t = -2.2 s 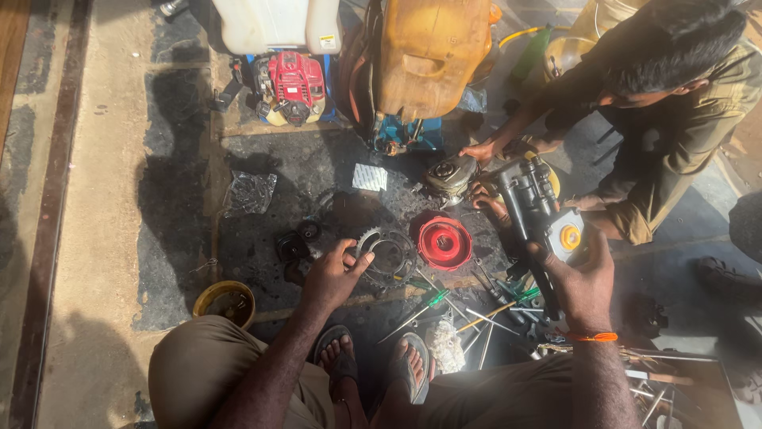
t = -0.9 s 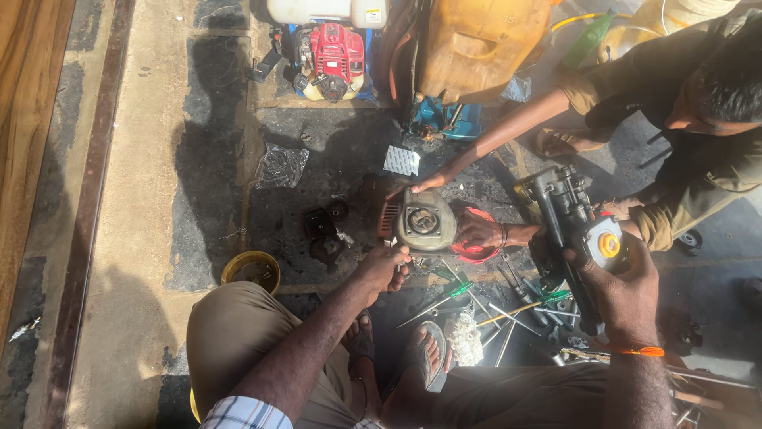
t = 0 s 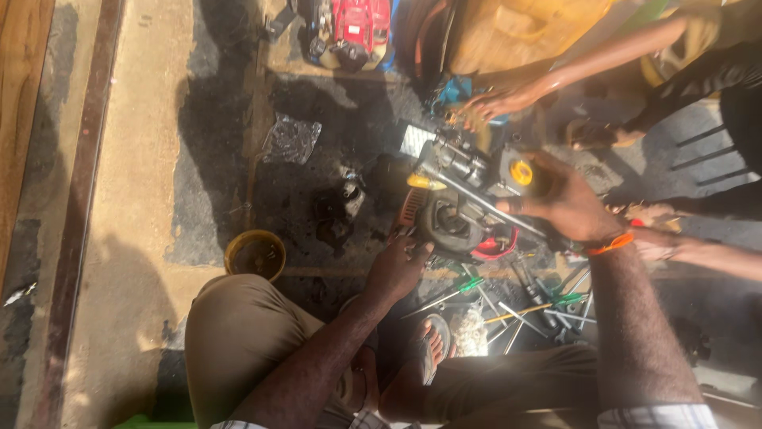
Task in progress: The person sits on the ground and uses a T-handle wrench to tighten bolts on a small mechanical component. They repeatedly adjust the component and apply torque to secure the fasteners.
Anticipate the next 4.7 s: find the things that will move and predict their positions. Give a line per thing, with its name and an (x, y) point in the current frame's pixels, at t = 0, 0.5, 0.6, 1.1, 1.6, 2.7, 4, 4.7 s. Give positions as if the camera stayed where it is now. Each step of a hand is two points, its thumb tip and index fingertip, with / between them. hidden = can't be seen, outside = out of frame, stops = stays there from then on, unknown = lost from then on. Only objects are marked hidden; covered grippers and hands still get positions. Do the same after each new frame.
metal pump assembly with yellow cap: (482, 185) (459, 199) (455, 204) (458, 216) (477, 224) (490, 218) (501, 225) (490, 220)
small engine with pale fuel tank: (443, 222) (443, 236) (442, 239) (442, 250) stops
left hand: (429, 250)/(416, 246) (431, 253)/(425, 244) (432, 252)/(422, 242) (493, 232)/(464, 161) (476, 247)/(461, 190) (502, 239)/(467, 177) (508, 254)/(485, 188) (497, 241)/(469, 186)
right hand: (503, 210)/(517, 164) (474, 220)/(482, 171) (472, 225)/(480, 175) (466, 240)/(476, 175) (503, 196)/(479, 193) (493, 265)/(488, 265) (478, 236)/(486, 229) (540, 258)/(536, 256)

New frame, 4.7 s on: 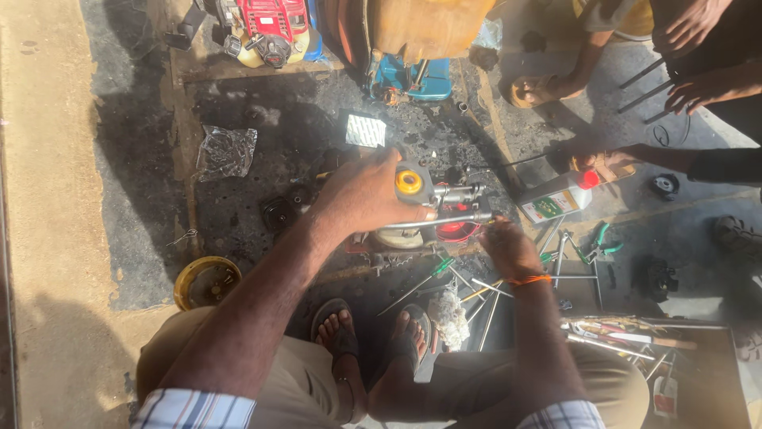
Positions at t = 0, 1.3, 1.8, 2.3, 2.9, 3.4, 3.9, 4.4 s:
metal pump assembly with yellow cap: (419, 197) (419, 197) (435, 194) (429, 191) (430, 189) (428, 192) stops
left hand: (429, 217)/(392, 164) (428, 226)/(394, 159) (435, 215)/(410, 163) (430, 216)/(407, 162) (431, 216)/(410, 170) (432, 215)/(403, 172) (432, 220)/(409, 158) (432, 221)/(403, 167)
right hand: (500, 217)/(496, 216) (437, 239)/(437, 223) (429, 229)/(431, 220) (428, 229)/(430, 226) (428, 230)/(427, 223) (426, 233)/(430, 219) (428, 228)/(427, 221) (430, 228)/(434, 219)

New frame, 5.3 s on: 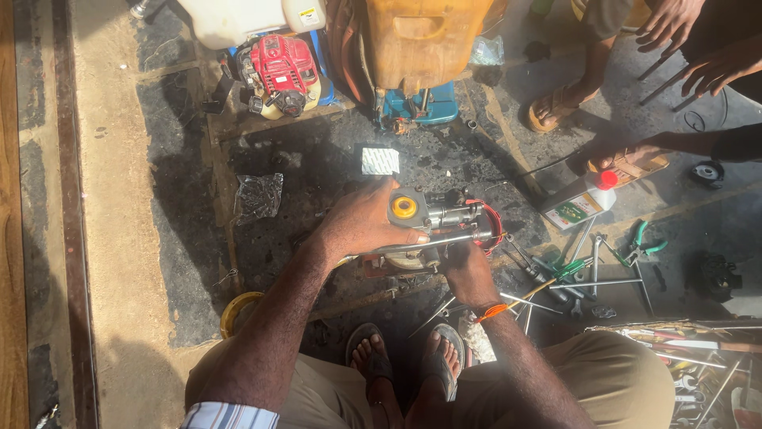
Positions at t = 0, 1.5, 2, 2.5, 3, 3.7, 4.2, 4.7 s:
metal pump assembly with yellow cap: (419, 219) (422, 221) (419, 221) (421, 219) (416, 220) (422, 221) (423, 220) (405, 240)
left hand: (423, 240)/(392, 186) (423, 247)/(392, 192) (422, 245)/(391, 189) (421, 246)/(391, 187) (420, 245)/(389, 184) (424, 245)/(391, 186) (416, 256)/(399, 190) (380, 240)/(420, 208)
right hand: (436, 250)/(439, 241) (442, 261)/(443, 249) (448, 254)/(448, 247) (446, 261)/(443, 245) (446, 257)/(445, 242) (448, 258)/(448, 247) (495, 227)/(488, 235) (437, 277)/(445, 263)

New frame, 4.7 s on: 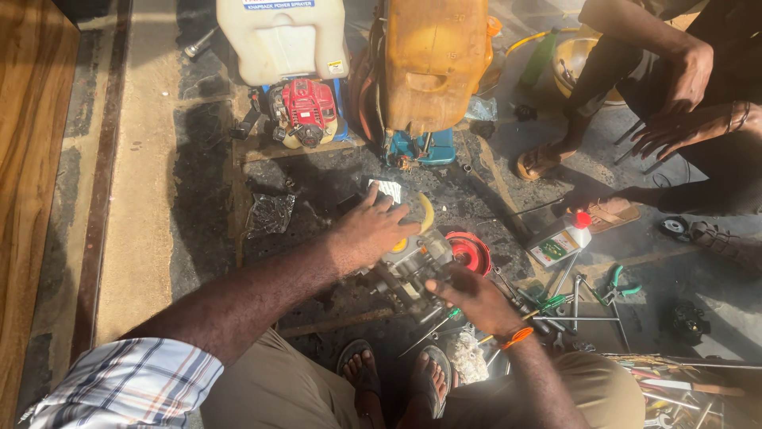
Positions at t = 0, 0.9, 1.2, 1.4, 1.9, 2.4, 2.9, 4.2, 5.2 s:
metal pump assembly with yellow cap: (405, 253) (423, 230) (423, 226) (424, 226) (430, 227) (429, 227) (429, 226) (430, 228) (420, 237)
small engine with pale fuel tank: (393, 274) (412, 281) (407, 282) (407, 288) (410, 290) (410, 292) (411, 291) (410, 293) (367, 268)
small yellow parts bowl: (243, 318) (243, 318) (243, 318) (243, 318) (243, 318) (243, 318) (243, 318) (243, 318) (220, 312)
left hand: (383, 252)/(419, 225) (436, 265)/(400, 208) (434, 256)/(403, 207) (432, 257)/(404, 207) (433, 259)/(409, 209) (434, 259)/(407, 209) (433, 257)/(408, 211) (434, 259)/(405, 210) (445, 253)/(407, 214)
right hand: (432, 285)/(439, 279) (383, 296)/(388, 284) (472, 338)/(444, 324) (468, 316)/(463, 318) (462, 274)/(449, 270) (453, 284)/(447, 277) (436, 278)/(443, 270) (430, 279)/(438, 269) (272, 350)/(256, 325)

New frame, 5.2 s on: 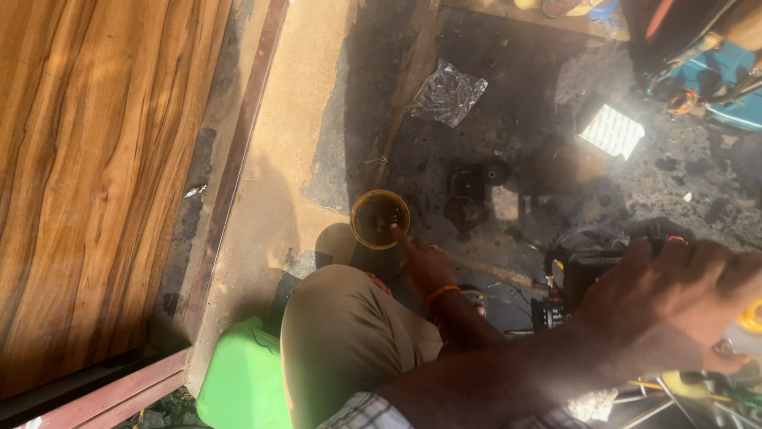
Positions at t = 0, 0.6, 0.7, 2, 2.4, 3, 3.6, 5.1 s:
metal pump assembly with yellow cap: (729, 312) (758, 327) outside outside outside outside stops
small engine with pale fuel tank: (583, 280) (591, 293) (595, 292) (657, 387) (666, 388) (665, 391) stops
small yellow parts bowl: (380, 219) (440, 264) (450, 265) (463, 273) stops
left hand: (756, 363)/(739, 270) (751, 368)/(746, 278) (752, 364)/(746, 281) outside (756, 379)/outside (755, 379)/outside (757, 383)/outside (755, 384)/outside
right hand: (407, 264)/(401, 231) (454, 281)/(456, 274) (465, 282)/(468, 273) (727, 372)/(721, 347) (697, 353)/(712, 348) (679, 361)/(703, 357) (683, 358)/(700, 352) (696, 369)/(713, 356)

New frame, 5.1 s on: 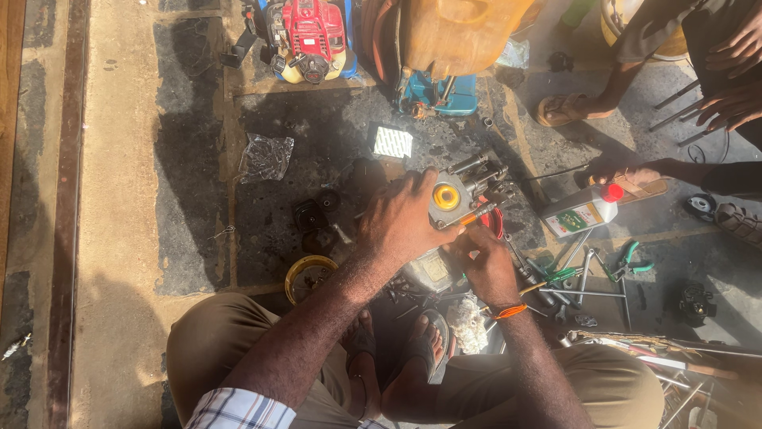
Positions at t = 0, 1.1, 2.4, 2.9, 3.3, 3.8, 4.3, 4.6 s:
small engine with pale fuel tank: (429, 267) (426, 265) (431, 251) (433, 254) (434, 257) (436, 260) (425, 262) (428, 264)
thin metal wrench: hidden hidden hidden hidden hidden (597, 282) (562, 314) (538, 324)
right hand: (454, 252)/(457, 238) (453, 255)/(461, 235) (513, 242)/(514, 243) (467, 226)/(469, 224) (489, 222)/(491, 218) (628, 276)/(605, 264) (590, 317)/(568, 306) (560, 324)/(546, 313)

